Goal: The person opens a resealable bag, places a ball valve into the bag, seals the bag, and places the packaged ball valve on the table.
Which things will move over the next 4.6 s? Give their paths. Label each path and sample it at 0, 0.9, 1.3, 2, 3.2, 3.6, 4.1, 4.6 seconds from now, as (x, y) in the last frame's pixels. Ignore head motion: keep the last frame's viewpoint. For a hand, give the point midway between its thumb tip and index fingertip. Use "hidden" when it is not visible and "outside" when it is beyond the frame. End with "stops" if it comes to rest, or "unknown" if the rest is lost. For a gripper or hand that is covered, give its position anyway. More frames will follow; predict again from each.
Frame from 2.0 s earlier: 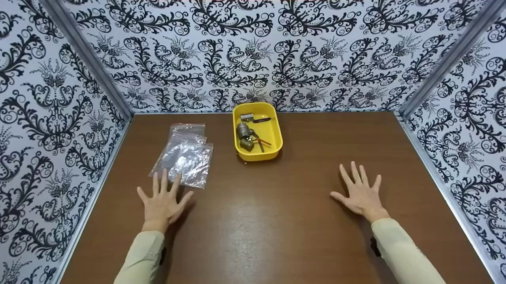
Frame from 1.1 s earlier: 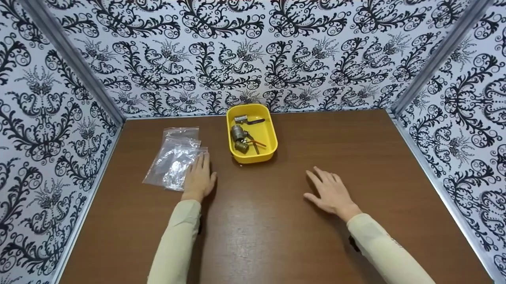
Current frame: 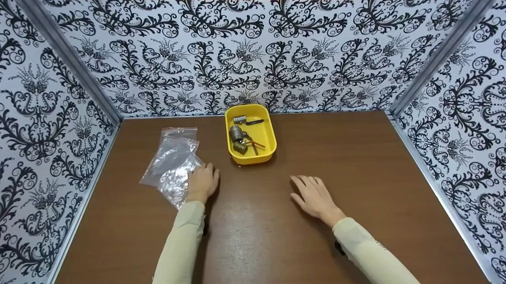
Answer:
clear resealable plastic bag: (180, 181) (193, 178) (203, 179) (236, 181) (245, 181) (244, 183) (244, 187) (248, 190)
left hand: (217, 170) (221, 176) (228, 181) (255, 192) (266, 190) (265, 193) stops
right hand: (293, 187) (288, 189) (283, 191) (264, 192) (269, 196) (269, 197) (270, 189) (272, 183)

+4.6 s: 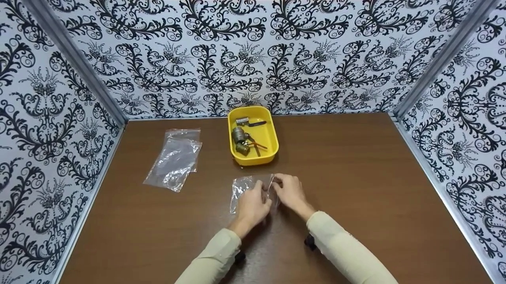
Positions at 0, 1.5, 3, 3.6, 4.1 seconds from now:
clear resealable plastic bag: (249, 191) (237, 188) (232, 192) stops
left hand: (268, 197) (250, 184) (249, 188) stops
right hand: (273, 184) (267, 164) (256, 161) stops

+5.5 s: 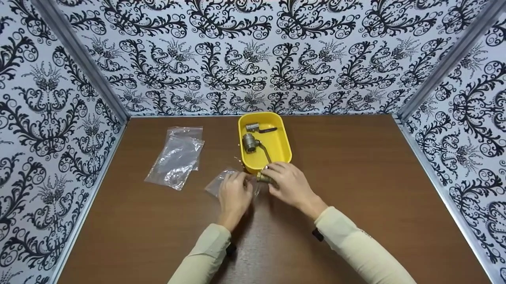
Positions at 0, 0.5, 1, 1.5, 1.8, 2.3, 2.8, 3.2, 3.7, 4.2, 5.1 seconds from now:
clear resealable plastic bag: (232, 186) (232, 186) (232, 178) (234, 185) (234, 192) (237, 187) (253, 191) (257, 190) (257, 189) (259, 189) (273, 193)
brass ball valve with red handle: (265, 177) (261, 190) hidden hidden hidden hidden hidden hidden (257, 199) (258, 200) (274, 201)
left hand: (249, 183) (253, 182) (257, 182) (257, 184) (257, 185) (261, 187) (257, 181) (255, 177) (253, 173) (252, 172) (258, 175)
right hand: (267, 180) (264, 198) (263, 199) (258, 203) (258, 200) (256, 202) (259, 195) (258, 197) (261, 197) (260, 194) (282, 186)

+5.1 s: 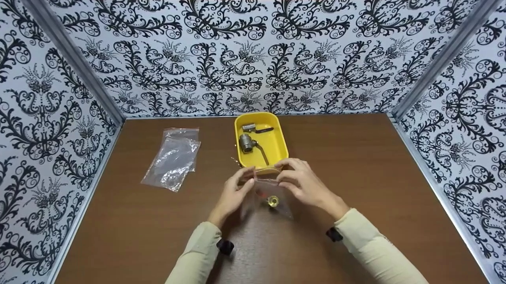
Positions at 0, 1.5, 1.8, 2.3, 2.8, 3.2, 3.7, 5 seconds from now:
left hand: (255, 175) (266, 179) (266, 179) (263, 182) (267, 182) (267, 182) stops
right hand: (279, 186) (269, 180) (269, 182) (268, 181) (269, 180) (269, 183) (270, 184) (274, 184)

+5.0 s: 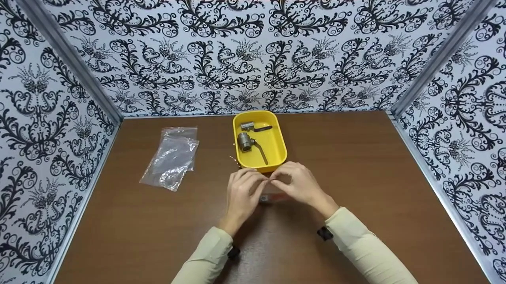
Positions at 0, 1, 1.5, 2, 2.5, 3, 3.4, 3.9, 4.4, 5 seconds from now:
right hand: (272, 183) (276, 181) (278, 178) (279, 179) (280, 179) (281, 181) (282, 183) stops

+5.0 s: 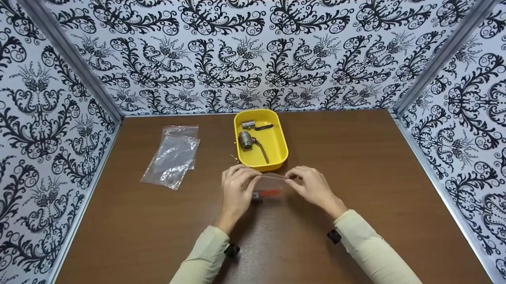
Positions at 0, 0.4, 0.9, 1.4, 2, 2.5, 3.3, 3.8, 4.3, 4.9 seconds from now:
brass ball valve with red handle: (260, 196) (262, 193) (276, 193) (278, 195) (278, 196) (277, 197) (277, 197) (276, 199) (274, 198) (279, 197)
left hand: (262, 177) (257, 175) (262, 172) (279, 179) (276, 180) (266, 178) (250, 175) (251, 177) stops
right hand: (287, 183) (289, 180) (283, 178) (282, 182) (283, 181) (283, 181) (285, 180) (282, 184) (274, 197) (285, 187)

